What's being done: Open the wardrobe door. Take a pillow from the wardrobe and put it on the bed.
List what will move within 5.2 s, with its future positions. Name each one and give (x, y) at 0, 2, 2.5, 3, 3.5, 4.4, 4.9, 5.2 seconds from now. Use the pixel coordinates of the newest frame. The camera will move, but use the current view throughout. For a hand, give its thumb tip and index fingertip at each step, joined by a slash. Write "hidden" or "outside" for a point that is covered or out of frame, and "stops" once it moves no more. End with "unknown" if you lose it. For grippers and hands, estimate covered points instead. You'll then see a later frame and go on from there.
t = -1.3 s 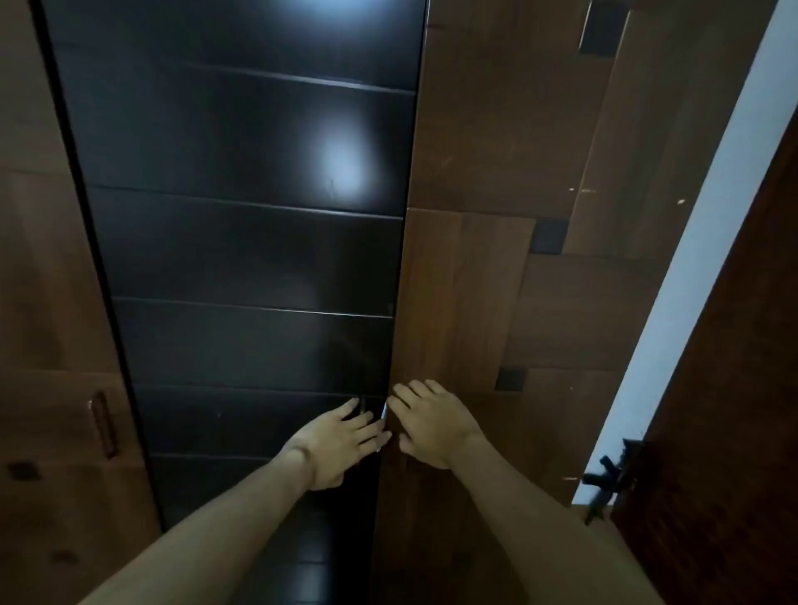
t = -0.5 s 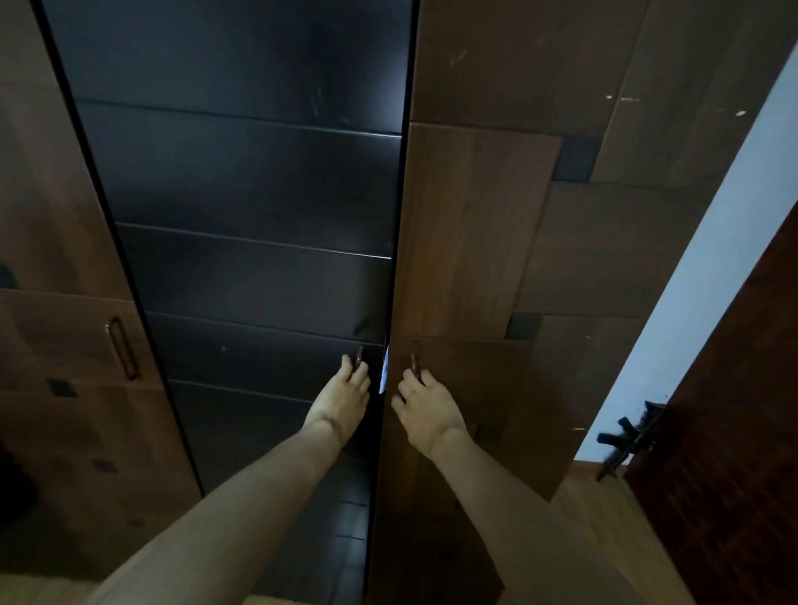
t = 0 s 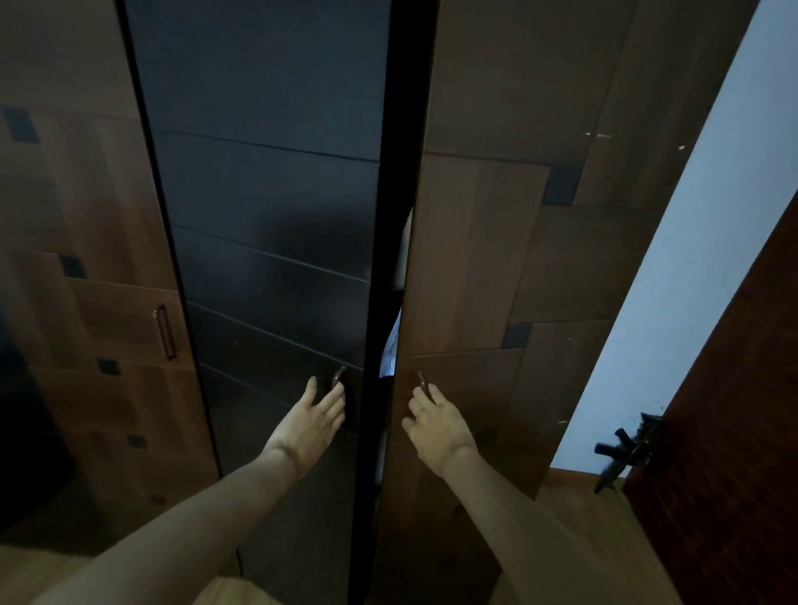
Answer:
black wardrobe door: (268, 225) hidden (113, 327) (113, 327) hidden hidden hidden hidden
brown wooden wardrobe door: (530, 225) hidden hidden (788, 287) stops
beige woven pillow with blue trim and gray back: (394, 331) (394, 331) (394, 331) (394, 331) (487, 279) (482, 286) (458, 283) (462, 290)

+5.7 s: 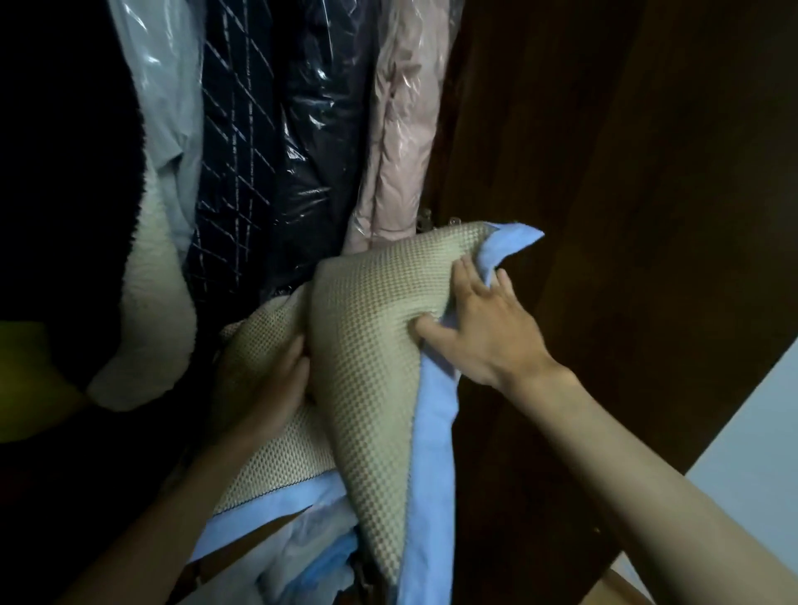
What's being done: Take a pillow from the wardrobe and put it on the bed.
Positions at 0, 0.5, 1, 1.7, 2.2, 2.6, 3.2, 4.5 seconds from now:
beige woven pillow with blue trim and gray back: (343, 387) (366, 384) (371, 381) (481, 485) hidden hidden hidden hidden
right hand: (416, 313)/(464, 254) (363, 385)/(379, 304) (390, 375)/(409, 335) (559, 469)/(631, 424) unknown

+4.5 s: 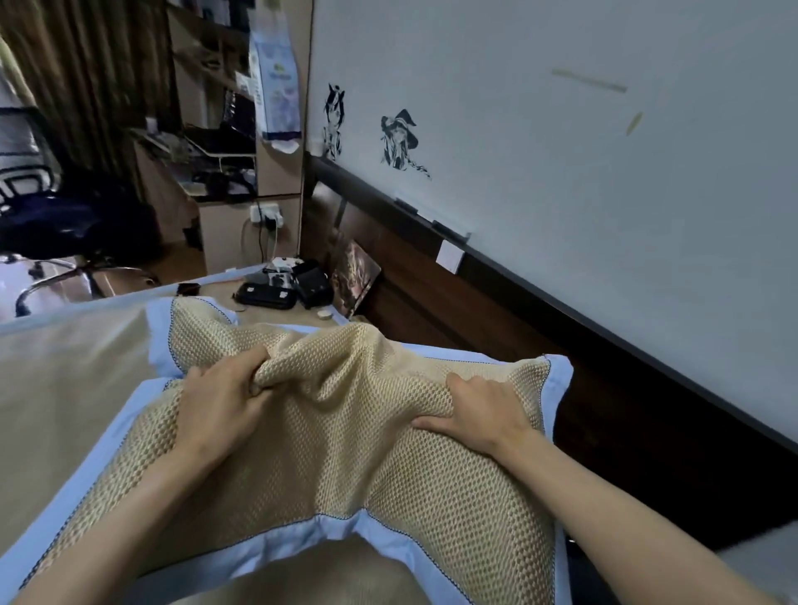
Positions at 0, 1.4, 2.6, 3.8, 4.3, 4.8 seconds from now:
beige woven pillow with blue trim and gray back: (343, 443) (405, 374) (394, 375) (379, 396) (385, 391) (383, 390)
left hand: (284, 386)/(269, 380) (418, 299)/(407, 297) (380, 306)/(379, 302) (371, 335)/(369, 323) (414, 357)/(419, 343) (409, 342)/(413, 330)
right hand: (411, 424)/(453, 395) (473, 336)/(480, 324) (431, 354)/(446, 364) (418, 386)/(445, 381) (421, 367)/(437, 361) (422, 361)/(437, 356)

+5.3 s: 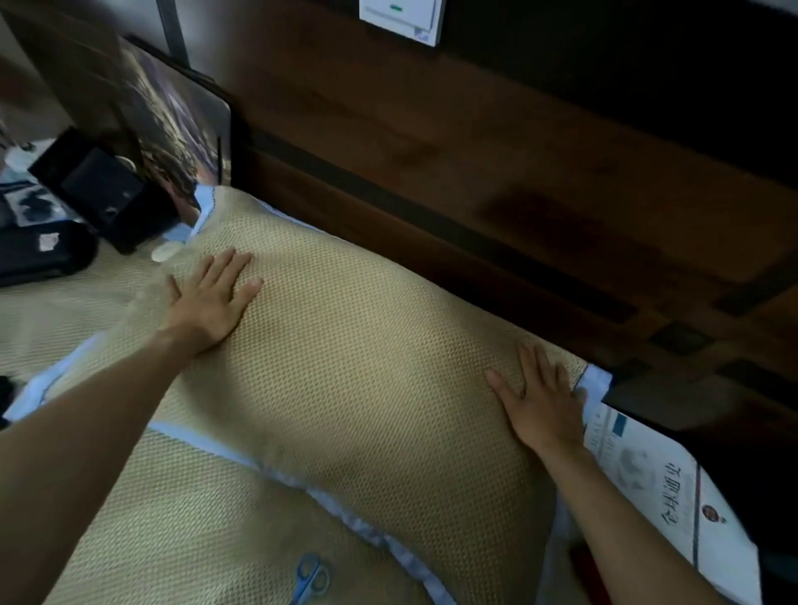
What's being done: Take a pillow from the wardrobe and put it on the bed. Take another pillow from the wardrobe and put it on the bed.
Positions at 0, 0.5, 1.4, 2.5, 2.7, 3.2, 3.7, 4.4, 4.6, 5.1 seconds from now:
left hand: (254, 279)/(242, 256) (267, 334)/(264, 296) outside unknown
right hand: (495, 373)/(527, 342) (456, 463)/(491, 411) outside unknown

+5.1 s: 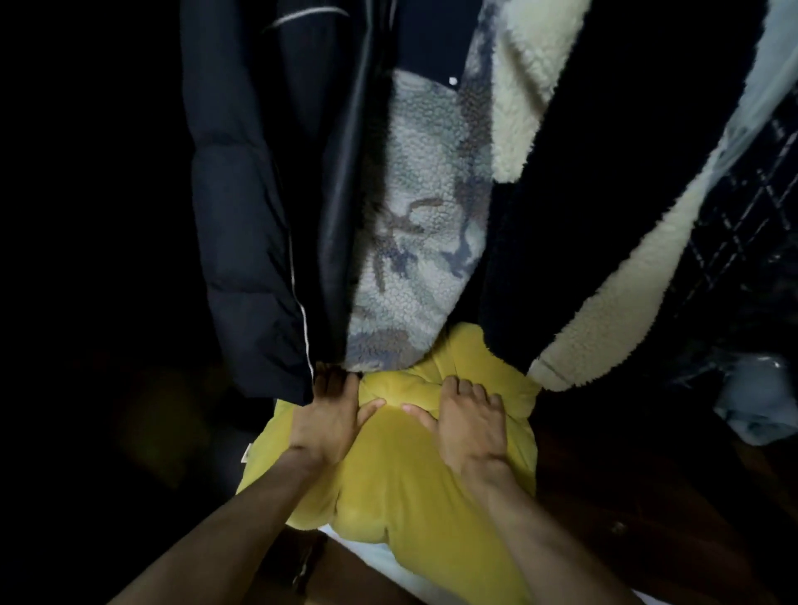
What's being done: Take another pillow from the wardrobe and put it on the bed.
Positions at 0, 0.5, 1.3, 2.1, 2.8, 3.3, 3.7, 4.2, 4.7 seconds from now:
yellow pillow: (399, 455) outside hidden hidden hidden hidden hidden hidden hidden
left hand: (380, 401)/(348, 383) outside unknown
right hand: (406, 403)/(452, 402) outside/(303, 604) unknown

